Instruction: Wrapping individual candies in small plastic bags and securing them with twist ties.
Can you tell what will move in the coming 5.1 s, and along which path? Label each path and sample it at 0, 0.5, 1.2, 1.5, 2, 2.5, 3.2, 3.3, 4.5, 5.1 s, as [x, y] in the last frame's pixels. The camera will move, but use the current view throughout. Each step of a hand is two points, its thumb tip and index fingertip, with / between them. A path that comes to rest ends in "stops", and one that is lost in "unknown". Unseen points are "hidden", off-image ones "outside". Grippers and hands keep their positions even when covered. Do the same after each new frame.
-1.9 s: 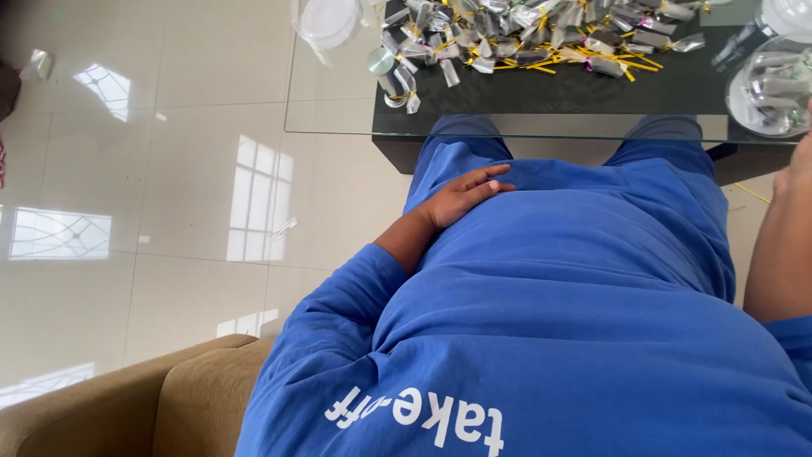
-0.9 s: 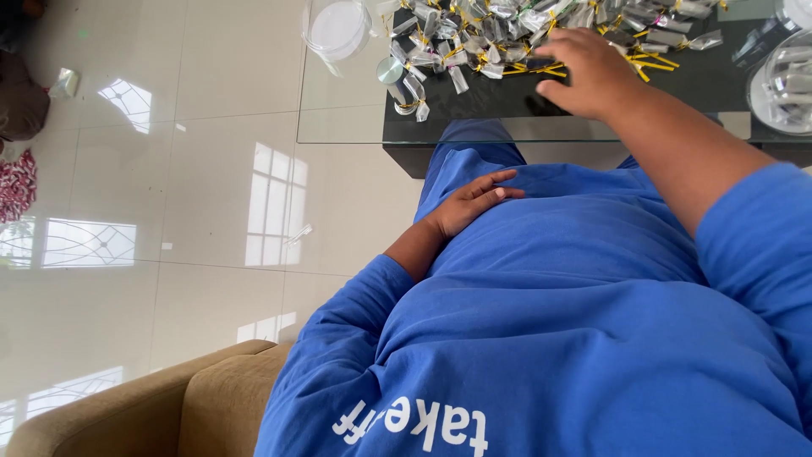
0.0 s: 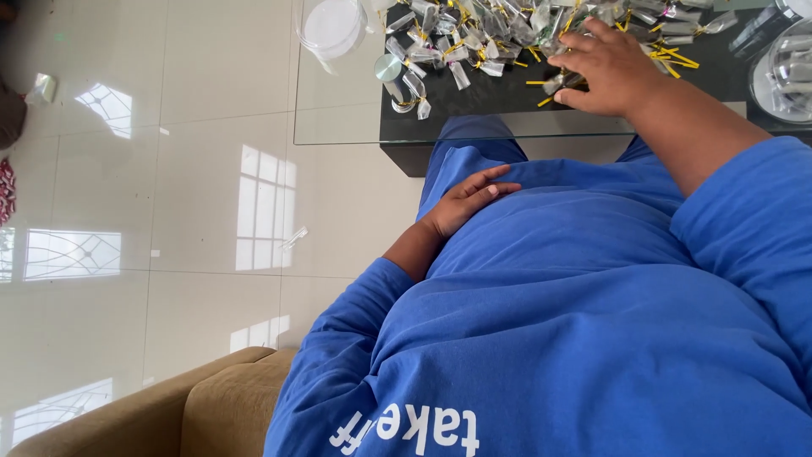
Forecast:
candy bag with green twist tie: hidden hidden [584, 48] [575, 125] [569, 133] [561, 149] [570, 155] [570, 154] [561, 157] [492, 168]
left hand: [495, 188]/[508, 167] [496, 187]/[508, 167] [507, 153]/[513, 124] [574, 135]/[572, 97] [571, 144]/[563, 149] [561, 154]/[562, 156] [567, 160]/[565, 153] [571, 161]/[571, 153] [561, 171]/[557, 161] [490, 169]/[487, 172]
right hand: [558, 97]/[551, 56] [533, 92]/[532, 62] [613, 37]/[609, 31] [599, 125]/[584, 105] [582, 152]/[581, 121] [573, 144]/[578, 144] [574, 150]/[579, 153] [574, 150]/[583, 156] [565, 159]/[566, 162] unknown

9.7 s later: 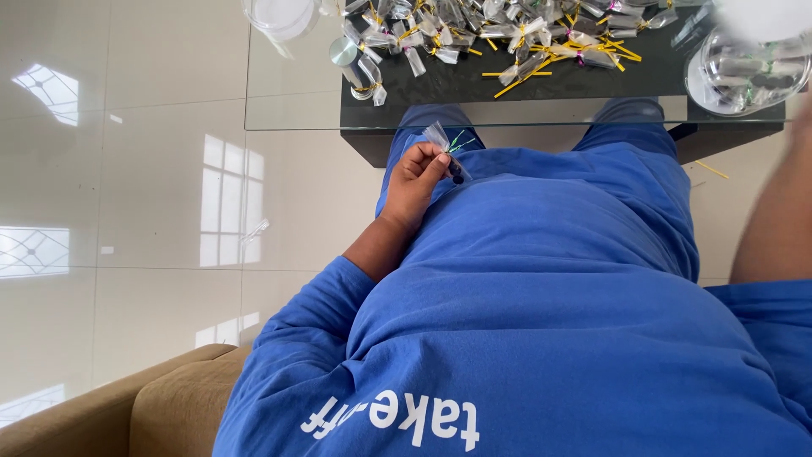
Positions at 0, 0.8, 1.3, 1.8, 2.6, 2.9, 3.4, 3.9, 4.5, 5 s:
candy bag with green twist tie: [448, 154] [412, 151] [411, 131] [433, 96] [439, 105] stops
candy bag with gold twist tie: [372, 77] [372, 77] [372, 77] [372, 77] [372, 77] [372, 77] [370, 68] [431, 68] [469, 97] [468, 112]
left hand: [446, 156]/[445, 154] [425, 154]/[426, 157] [425, 132]/[425, 136] [409, 109]/[395, 77] [454, 145]/[451, 105] [432, 120]/[415, 81] [379, 92]/[376, 83] [401, 89]/[414, 82] [454, 118]/[448, 102] [460, 132]/[460, 139]

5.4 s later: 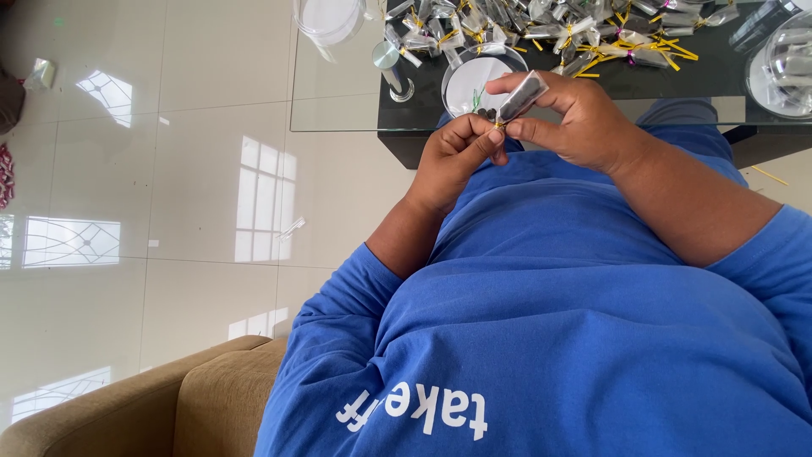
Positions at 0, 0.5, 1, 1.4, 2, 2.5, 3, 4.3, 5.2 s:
candy bag with gold twist tie: [514, 107] [515, 107] [494, 119] [487, 113] [481, 72] [481, 88] stops
candy bag with yellow twist tie: hidden hidden hidden hidden hidden hidden hidden [588, 15] [536, 99]
left hand: [499, 134]/[498, 144] [493, 127]/[496, 130] [497, 126]/[487, 129] [491, 127]/[483, 123] [455, 94]/[430, 60] [501, 135]/[488, 93] [489, 130]/[473, 94] [515, 141]/[513, 105] [519, 112]/[507, 103]
right hand: [509, 127]/[494, 100] [513, 119]/[502, 107] [509, 127]/[509, 127] [502, 142]/[499, 107] [514, 79]/[517, 79] [501, 94]/[508, 86] [580, 34]/[578, 34] [584, 32]/[600, 29] [544, 106]/[533, 84]

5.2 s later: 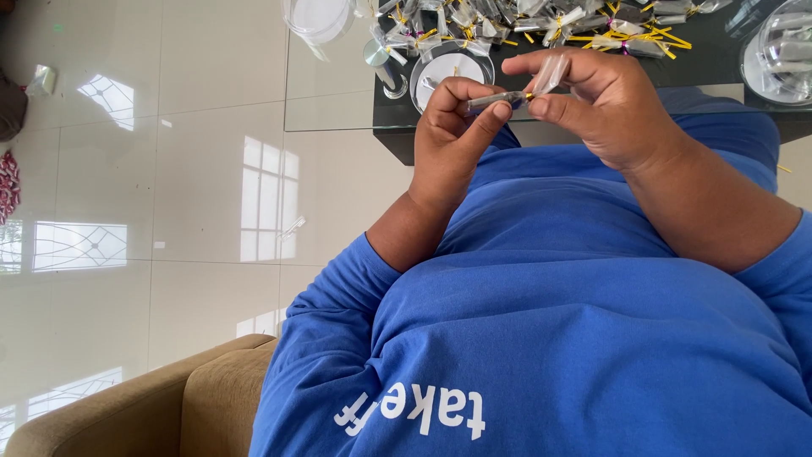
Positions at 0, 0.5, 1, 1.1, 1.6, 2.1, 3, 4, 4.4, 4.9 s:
candy bag with yellow twist tie: [520, 94] [538, 87] [536, 98] [533, 99] [536, 110] [531, 115] [537, 124] [531, 136] [539, 140] [535, 133]
left hand: [503, 108]/[491, 99] [511, 105]/[516, 85] [533, 125]/[526, 96] [525, 118]/[528, 100] [527, 121]/[536, 109] [525, 123]/[530, 114] [533, 133]/[540, 123] [541, 144]/[539, 140] [542, 148]/[541, 146] [522, 126]/[536, 116]
right hand: [529, 101]/[518, 79] [554, 95]/[561, 81] [551, 100]/[554, 97] [549, 104]/[549, 100] [574, 91]/[565, 91] [549, 121]/[547, 111] [561, 97]/[549, 96] [549, 126]/[550, 122] [552, 126]/[551, 132] [554, 117]/[554, 126]

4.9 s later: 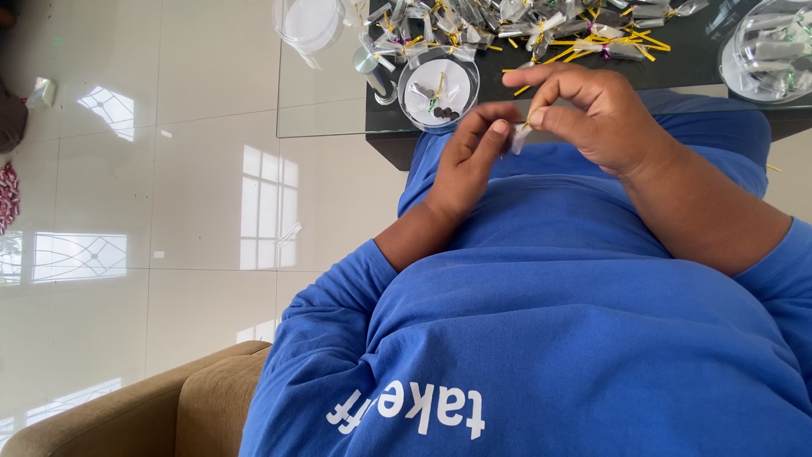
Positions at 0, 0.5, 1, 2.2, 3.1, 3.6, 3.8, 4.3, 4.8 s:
candy bag with yellow twist tie: [518, 132] [510, 130] [507, 133] [503, 127] [500, 118] [512, 116] [510, 118] [504, 121] [510, 115]
left hand: [505, 126]/[519, 116] [524, 138]/[519, 125] [505, 128]/[515, 119] [504, 126]/[504, 129] [508, 131]/[507, 123] [508, 131]/[515, 122] [500, 127]/[514, 118] [525, 145]/[497, 124] [508, 129]/[508, 130]
right hand: [535, 117]/[535, 125] [530, 115]/[530, 122] [532, 110]/[531, 114] [519, 122]/[521, 120] [533, 112]/[526, 97] [531, 110]/[531, 115] [531, 107]/[529, 115] [529, 118]/[529, 123] [527, 115]/[528, 121]

